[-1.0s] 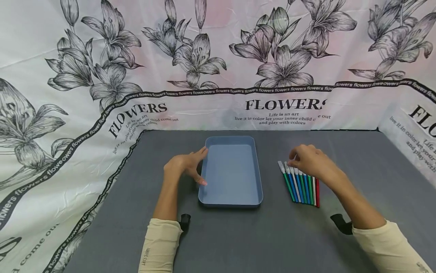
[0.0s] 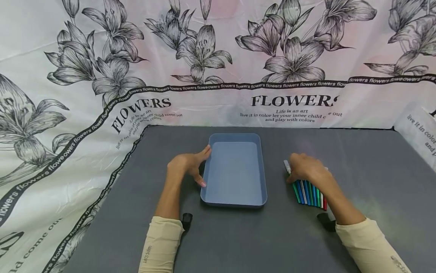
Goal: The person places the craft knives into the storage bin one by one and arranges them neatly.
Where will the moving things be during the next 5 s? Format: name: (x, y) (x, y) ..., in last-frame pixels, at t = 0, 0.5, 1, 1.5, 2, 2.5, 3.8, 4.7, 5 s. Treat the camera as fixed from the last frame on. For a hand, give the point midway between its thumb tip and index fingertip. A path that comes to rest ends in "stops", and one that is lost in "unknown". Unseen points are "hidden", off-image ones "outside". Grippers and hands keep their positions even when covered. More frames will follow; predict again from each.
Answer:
green craft knife: (292, 182) (291, 182) (287, 171) (279, 163) (242, 165) (219, 179) (209, 182) stops
right hand: (292, 178) (294, 177) (292, 172) (280, 165) (245, 166) (222, 176) (213, 181) (234, 163) (252, 156)

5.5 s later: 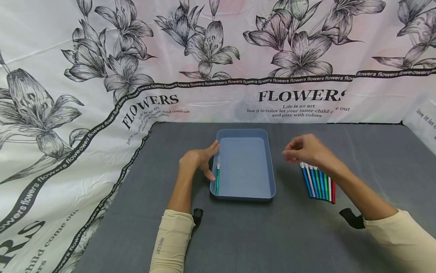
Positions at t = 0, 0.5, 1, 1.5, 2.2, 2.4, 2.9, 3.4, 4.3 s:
blue craft knife: (305, 177) (305, 177) (305, 177) (304, 176) (302, 176) (297, 171) (260, 166) (235, 176) (221, 176)
right hand: (286, 154) (308, 167) (306, 177) (307, 177) (306, 174) (303, 170) (267, 166) (239, 175) (226, 176)

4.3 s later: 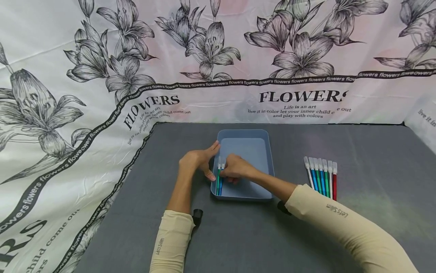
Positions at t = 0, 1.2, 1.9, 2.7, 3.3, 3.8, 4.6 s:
silver craft knife: (310, 177) (310, 177) (308, 177) (288, 169) (250, 175) (232, 178) (225, 177)
right hand: (227, 177) (311, 175) (310, 176) (296, 167) (256, 171) (237, 175) (232, 176)

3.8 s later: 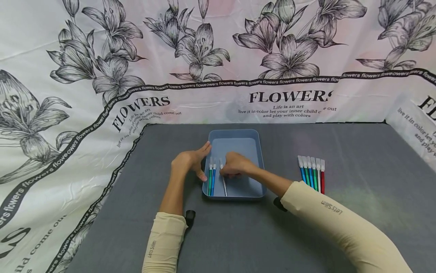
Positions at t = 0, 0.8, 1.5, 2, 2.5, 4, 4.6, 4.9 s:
blue craft knife: (303, 175) (303, 175) (303, 175) (303, 175) (303, 175) (295, 162) (290, 159) (285, 159)
right hand: (229, 175) (224, 176) (240, 165) (285, 161) (304, 170) (298, 164) (289, 157) (283, 157)

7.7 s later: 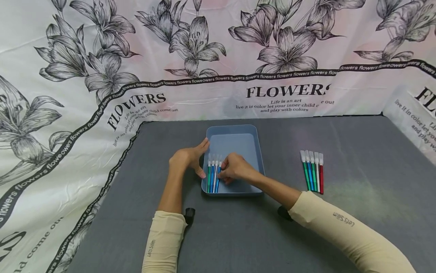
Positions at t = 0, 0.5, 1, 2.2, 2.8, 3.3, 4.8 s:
green craft knife: (306, 171) (306, 171) (306, 171) (302, 170) (298, 164) (282, 159) (232, 175)
right hand: (223, 173) (230, 165) (270, 153) (304, 171) (302, 166) (282, 159) (234, 174)

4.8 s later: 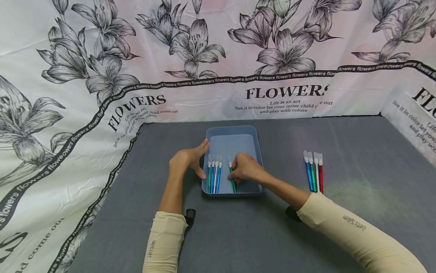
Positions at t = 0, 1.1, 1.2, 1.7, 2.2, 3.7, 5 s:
green craft knife: (232, 175) (223, 175) stops
blue craft knife: (309, 171) (309, 171) (309, 171) (309, 171) (309, 171) (307, 171) (293, 163)
right hand: (234, 174) (227, 175) (228, 176) (236, 174) (253, 163) (310, 172) (295, 165)

